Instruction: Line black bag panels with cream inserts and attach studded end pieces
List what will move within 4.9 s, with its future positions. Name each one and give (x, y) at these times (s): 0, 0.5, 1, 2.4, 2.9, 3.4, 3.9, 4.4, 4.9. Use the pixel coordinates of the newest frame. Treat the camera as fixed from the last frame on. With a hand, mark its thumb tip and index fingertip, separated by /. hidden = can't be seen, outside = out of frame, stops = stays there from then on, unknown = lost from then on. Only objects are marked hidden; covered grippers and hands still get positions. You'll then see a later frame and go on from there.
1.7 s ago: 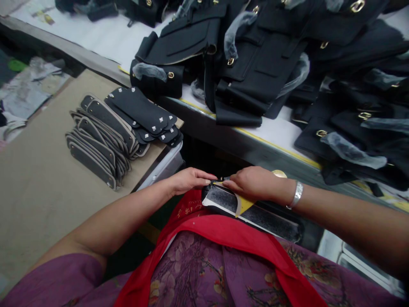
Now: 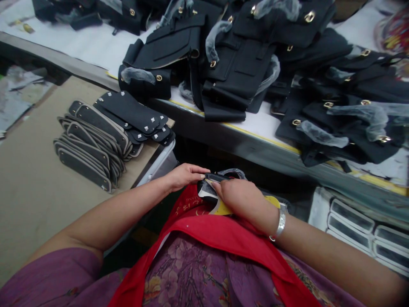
yellow forked scraper tool: (238, 203) (238, 202) (246, 185) hidden (234, 176) (234, 187) (235, 186) (230, 202) (225, 222)
black handbag with white-edged glued base: (242, 200) (244, 200) (246, 200) (231, 196) (242, 197) (243, 204) (245, 203) (240, 200) (246, 205)
left hand: (208, 178)/(211, 172) (208, 180)/(212, 171) (209, 179)/(214, 172) (204, 178)/(209, 171) (194, 160)/(210, 168) (211, 171)/(213, 175) (212, 173)/(215, 173) (195, 179)/(202, 173) (188, 170)/(211, 171)
right hand: (213, 185)/(224, 191) (214, 186)/(222, 190) (228, 166)/(236, 178) unknown

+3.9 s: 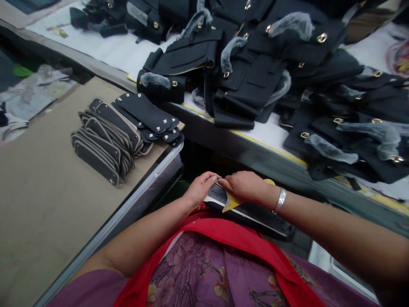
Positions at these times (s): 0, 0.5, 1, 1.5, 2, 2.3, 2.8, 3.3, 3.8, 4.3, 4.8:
yellow forked scraper tool: (240, 194) (234, 209) (228, 228) (201, 217) (207, 210) (210, 213) (209, 214) (210, 211) (282, 214) (251, 166) (215, 146)
black handbag with white-edged glued base: (249, 211) (244, 212) (251, 223) (250, 217) (254, 203) (258, 204) (263, 208) (264, 208) (247, 212) (241, 206) (239, 200)
left hand: (219, 178)/(221, 179) (202, 182)/(208, 177) (196, 173)/(217, 176) (194, 173)/(215, 175) (204, 169)/(218, 173) (211, 171)/(218, 176) (230, 186)/(232, 181) (237, 181)/(233, 173) (200, 184)/(207, 177) (211, 184)/(213, 176) (209, 179)/(212, 170)

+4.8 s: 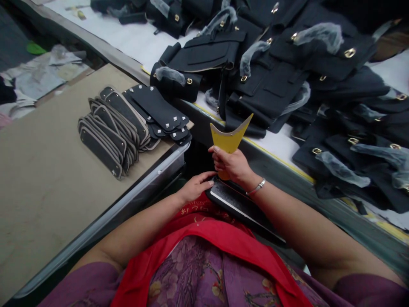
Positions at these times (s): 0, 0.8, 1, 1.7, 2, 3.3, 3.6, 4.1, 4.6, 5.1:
yellow forked scraper tool: (226, 150) (209, 152) (212, 152) (231, 151) (230, 157) hidden (238, 160) (241, 180) (241, 191) (242, 195)
black handbag with white-edged glued base: (244, 210) (241, 211) (241, 211) (241, 211) (232, 207) (227, 206) (239, 216) (245, 217) (250, 214) (253, 214)
left hand: (214, 182)/(218, 174) (204, 152)/(210, 146) (215, 151)/(218, 150) (203, 171)/(210, 166) (209, 184)/(217, 173) (210, 185)/(216, 178) (209, 186)/(216, 179) (210, 172)/(215, 165) (223, 171)/(227, 173) (229, 184)/(228, 180)
right hand: (214, 148)/(212, 151) (202, 159)/(202, 164) (202, 160)/(204, 166) (222, 155)/(222, 150) (221, 160)/(225, 156) unknown

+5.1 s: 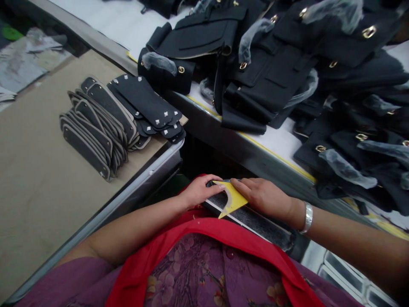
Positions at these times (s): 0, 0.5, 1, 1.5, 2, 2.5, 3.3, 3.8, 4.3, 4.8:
yellow forked scraper tool: (238, 198) (236, 196) (234, 192) (254, 193) (294, 163) (293, 149) (298, 162) (289, 169) (286, 171) (298, 171)
black handbag with white-edged glued base: (249, 218) (250, 219) (247, 215) (248, 218) (253, 228) (253, 227) (257, 229) stops
left hand: (224, 187)/(223, 181) (224, 184)/(224, 182) (223, 182)/(224, 180) (221, 188)/(223, 179) (215, 189)/(223, 185) (216, 190)/(226, 188) (220, 192)/(227, 186) (217, 193)/(227, 188) stops
right hand: (240, 193)/(231, 183) (240, 189)/(227, 182) (241, 190)/(227, 186) (259, 190)/(248, 173) (283, 168)/(291, 161) (284, 156)/(303, 147) (290, 166)/(301, 155) (280, 174)/(280, 163) (277, 176)/(278, 163) (288, 176)/(284, 168)

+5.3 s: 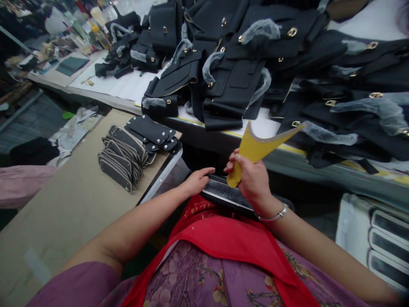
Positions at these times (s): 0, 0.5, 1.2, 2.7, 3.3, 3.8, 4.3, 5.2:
yellow forked scraper tool: (251, 152) (223, 167) (216, 176) (200, 169) (203, 177) (215, 185) (214, 184) (214, 182)
black handbag with white-edged glued base: (243, 200) (237, 198) (232, 198) (224, 196) (222, 193) (226, 199) stops
left hand: (208, 179)/(217, 170) (206, 181)/(213, 168) (203, 174)/(207, 172) (197, 174)/(201, 174) (200, 173)/(204, 169) (202, 174)/(206, 172) stops
right hand: (236, 153)/(237, 150) (217, 173)/(219, 176) (221, 184)/(214, 182) (201, 170)/(210, 173) (210, 180)/(212, 182) (222, 188)/(221, 187) (217, 189)/(219, 191) (222, 182)/(220, 181)

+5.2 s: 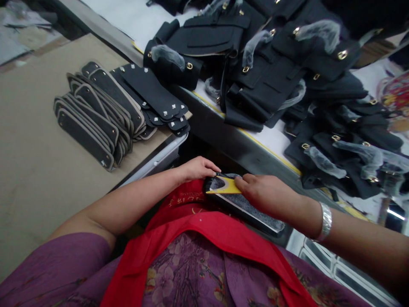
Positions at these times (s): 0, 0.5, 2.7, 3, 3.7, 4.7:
yellow forked scraper tool: (233, 186) (230, 185) (216, 177) (219, 182) (230, 188) (231, 182)
right hand: (245, 189)/(239, 187) (242, 185)/(237, 185) (229, 175)/(228, 180) (229, 186)/(227, 186) (242, 192)/(237, 189) (244, 185)/(238, 186)

